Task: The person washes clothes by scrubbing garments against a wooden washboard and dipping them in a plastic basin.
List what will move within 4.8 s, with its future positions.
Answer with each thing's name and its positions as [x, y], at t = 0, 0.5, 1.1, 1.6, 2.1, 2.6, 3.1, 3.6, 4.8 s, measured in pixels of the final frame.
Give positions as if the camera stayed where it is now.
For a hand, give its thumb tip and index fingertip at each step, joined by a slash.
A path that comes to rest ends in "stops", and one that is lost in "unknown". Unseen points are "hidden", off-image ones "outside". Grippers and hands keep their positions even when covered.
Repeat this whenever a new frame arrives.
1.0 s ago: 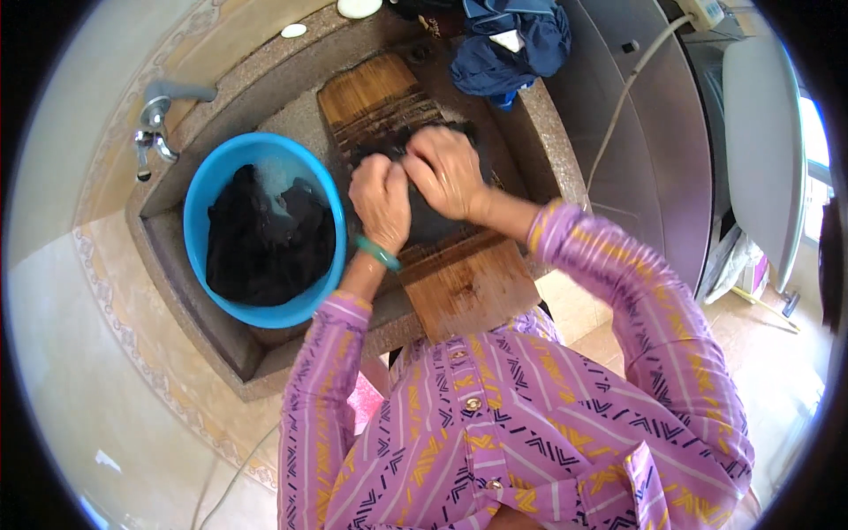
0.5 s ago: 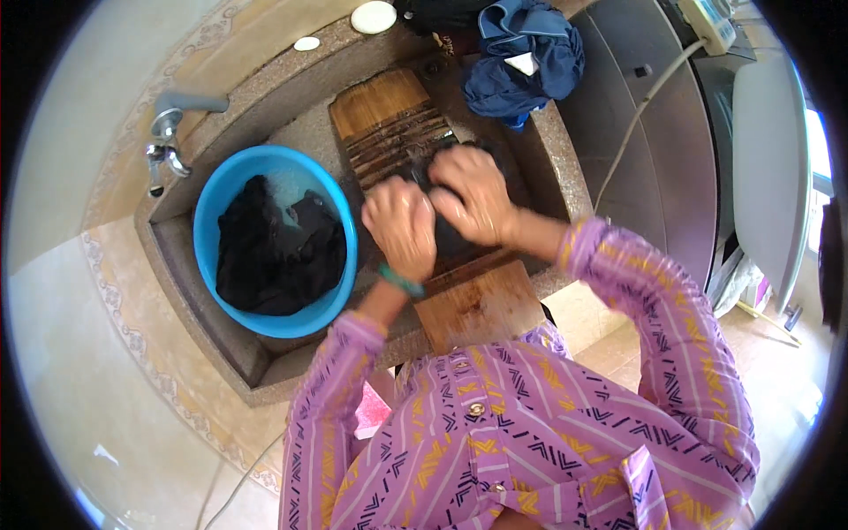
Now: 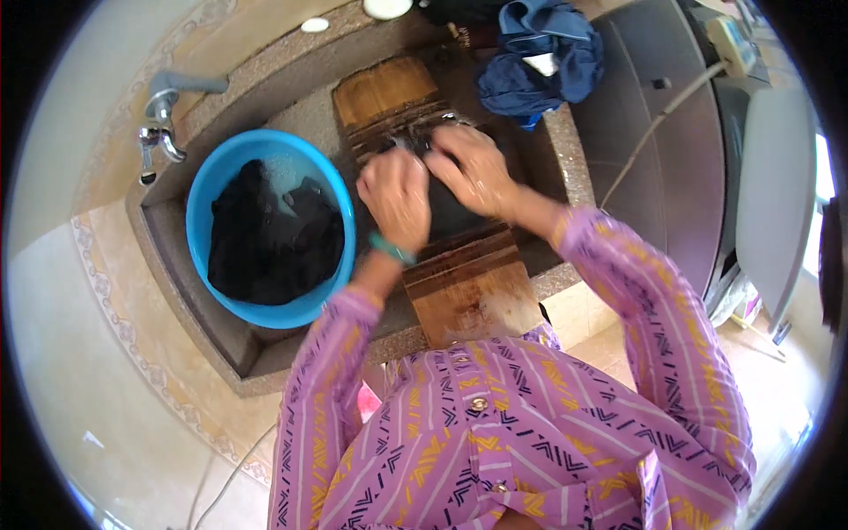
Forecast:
wet black garment: [439, 184] [431, 186] [448, 200] [418, 179] [440, 209] [439, 178] [443, 206] [446, 237] [430, 171]
left hand: [419, 165]/[413, 159] [406, 166]/[400, 156] [434, 191]/[429, 177] [378, 141]/[381, 133] [435, 204]/[426, 204] [401, 133]/[401, 139] [446, 206]/[424, 186] [434, 221]/[425, 221] [378, 147]/[370, 147]
right hand: [431, 161]/[440, 155] [418, 159]/[424, 146] [438, 195]/[444, 184] [391, 137]/[403, 125] [450, 203]/[451, 190] [421, 126]/[424, 130] [448, 204]/[461, 169] [453, 210]/[455, 199] [448, 152]/[456, 125]

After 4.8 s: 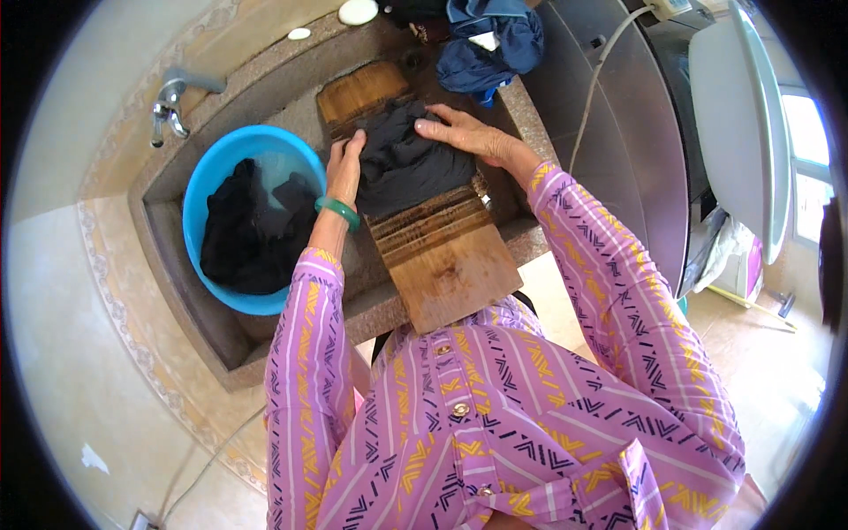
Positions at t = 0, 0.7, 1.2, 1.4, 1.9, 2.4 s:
wet black garment: [408, 159] [493, 90] [490, 102] [506, 94] [516, 98] [502, 96]
blue garment with white label: [489, 44] [489, 44] [489, 44] [489, 44] [488, 15] [468, 21]
left hand: [357, 133]/[353, 138] [472, 92]/[463, 98] [467, 96]/[450, 102] [400, 131]/[394, 128] [353, 192]/[330, 170] [525, 148]/[523, 101]
right hand: [414, 128]/[427, 113] [519, 74]/[537, 39] [479, 87]/[493, 49] [504, 92]/[519, 47] [501, 18]/outside [465, 35]/[457, 15]

